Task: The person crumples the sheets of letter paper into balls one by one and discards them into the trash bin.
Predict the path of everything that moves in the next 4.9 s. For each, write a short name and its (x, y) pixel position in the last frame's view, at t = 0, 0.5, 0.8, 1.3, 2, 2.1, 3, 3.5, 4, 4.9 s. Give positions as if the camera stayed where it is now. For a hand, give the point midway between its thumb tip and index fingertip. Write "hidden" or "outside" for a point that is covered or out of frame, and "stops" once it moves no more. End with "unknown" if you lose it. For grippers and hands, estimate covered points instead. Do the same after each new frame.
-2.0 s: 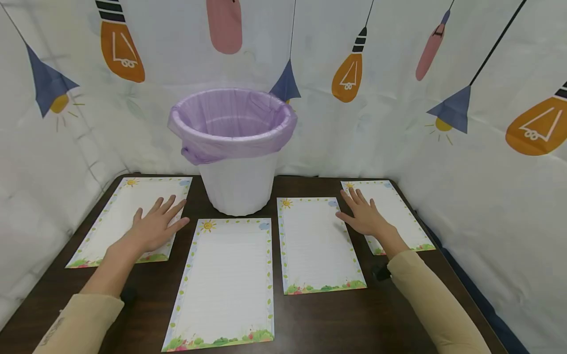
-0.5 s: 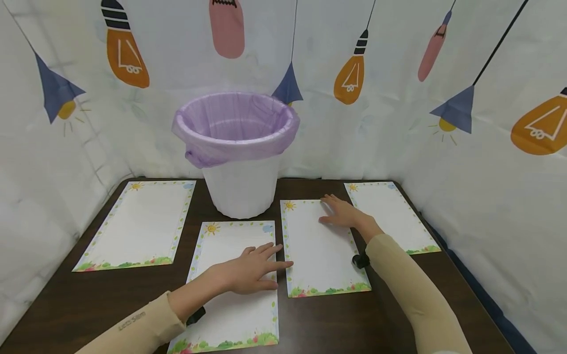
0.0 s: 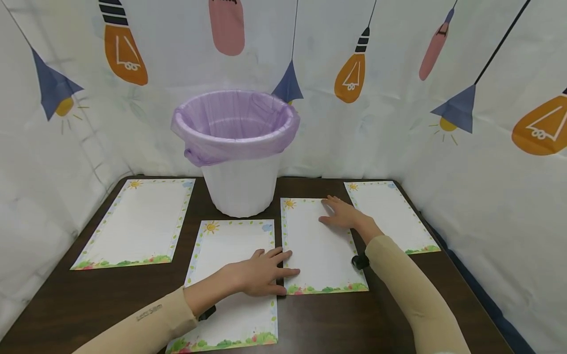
white letter paper with colorful border: (322, 245) (323, 244) (324, 242) (326, 239) (332, 251) (332, 251) (332, 248) (332, 228) (324, 229) (296, 241)
left hand: (285, 286) (284, 281) (284, 278) (283, 273) (279, 267) (279, 266) (274, 257) (270, 239) (265, 238) (241, 235)
right hand: (313, 211) (318, 209) (323, 207) (331, 199) (352, 210) (353, 211) (357, 220) (366, 212) (360, 215) (332, 222)

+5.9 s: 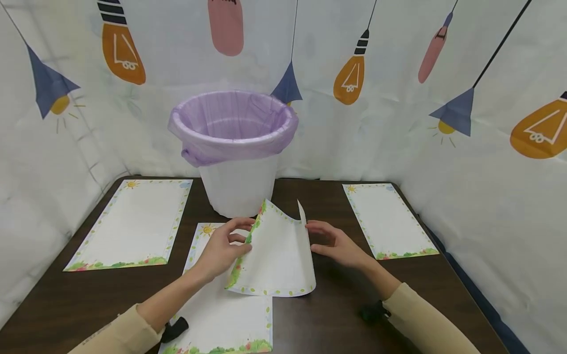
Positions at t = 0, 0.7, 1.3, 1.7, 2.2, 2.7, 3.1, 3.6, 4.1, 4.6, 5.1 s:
white letter paper with colorful border: (277, 255) (276, 247) (273, 249) (279, 251) (289, 244) (283, 236) (275, 231) (275, 236) (276, 230) (284, 224) (287, 222)
left hand: (244, 236) (249, 238) (251, 233) (249, 229) (259, 229) (265, 232) (255, 227) (257, 231) (262, 232) (258, 229) (265, 235)
right hand: (301, 239) (295, 227) (284, 229) (281, 227) (286, 215) (287, 202) (285, 217) (279, 243) (275, 245) (284, 232) (286, 225)

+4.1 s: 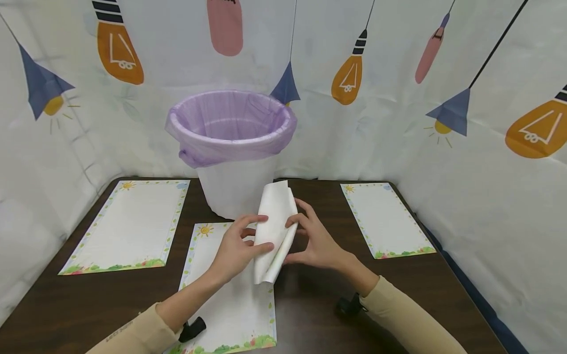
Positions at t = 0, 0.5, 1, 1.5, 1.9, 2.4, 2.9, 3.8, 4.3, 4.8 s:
white letter paper with colorful border: (276, 231) (283, 225) (287, 223) (285, 224) (279, 220) (273, 215) (272, 217) (276, 212) (268, 207) (264, 212)
left hand: (262, 233) (258, 231) (265, 236) (265, 240) (265, 226) (256, 212) (256, 211) (255, 211) (255, 211) (260, 220)
right hand: (274, 246) (283, 233) (285, 226) (282, 226) (276, 225) (277, 225) (269, 232) (272, 226) (277, 218) (269, 227)

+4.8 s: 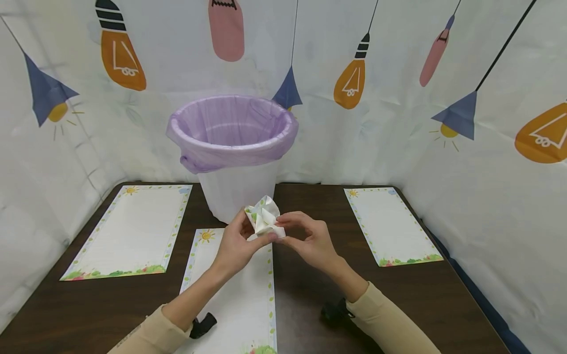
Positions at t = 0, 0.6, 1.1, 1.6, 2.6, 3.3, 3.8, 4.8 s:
white letter paper with colorful border: (265, 218) (267, 219) (271, 217) (271, 216) (274, 211) (277, 215) (278, 210) (283, 213)
left hand: (261, 227) (258, 217) (258, 209) (264, 216) (259, 210) (266, 214) (266, 210) (272, 218)
right hand: (269, 234) (268, 225) (268, 226) (271, 225) (275, 219) (273, 222) (273, 212) (276, 214)

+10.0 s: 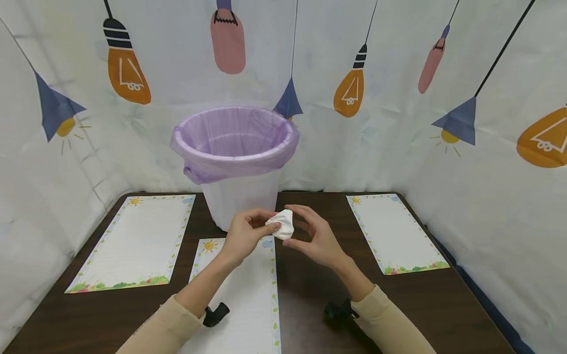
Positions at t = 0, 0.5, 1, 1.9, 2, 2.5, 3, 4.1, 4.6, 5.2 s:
white letter paper with colorful border: (282, 224) (281, 225) (281, 221) (282, 223) (282, 223) (282, 224) (285, 231) (301, 190) (294, 156) (277, 132)
left hand: (271, 224) (270, 227) (271, 222) (272, 227) (273, 227) (274, 227) (274, 236) (171, 155) (165, 138) (169, 137)
right hand: (277, 227) (274, 229) (275, 224) (278, 225) (278, 226) (279, 228) (283, 239) (299, 196) (291, 160) (273, 132)

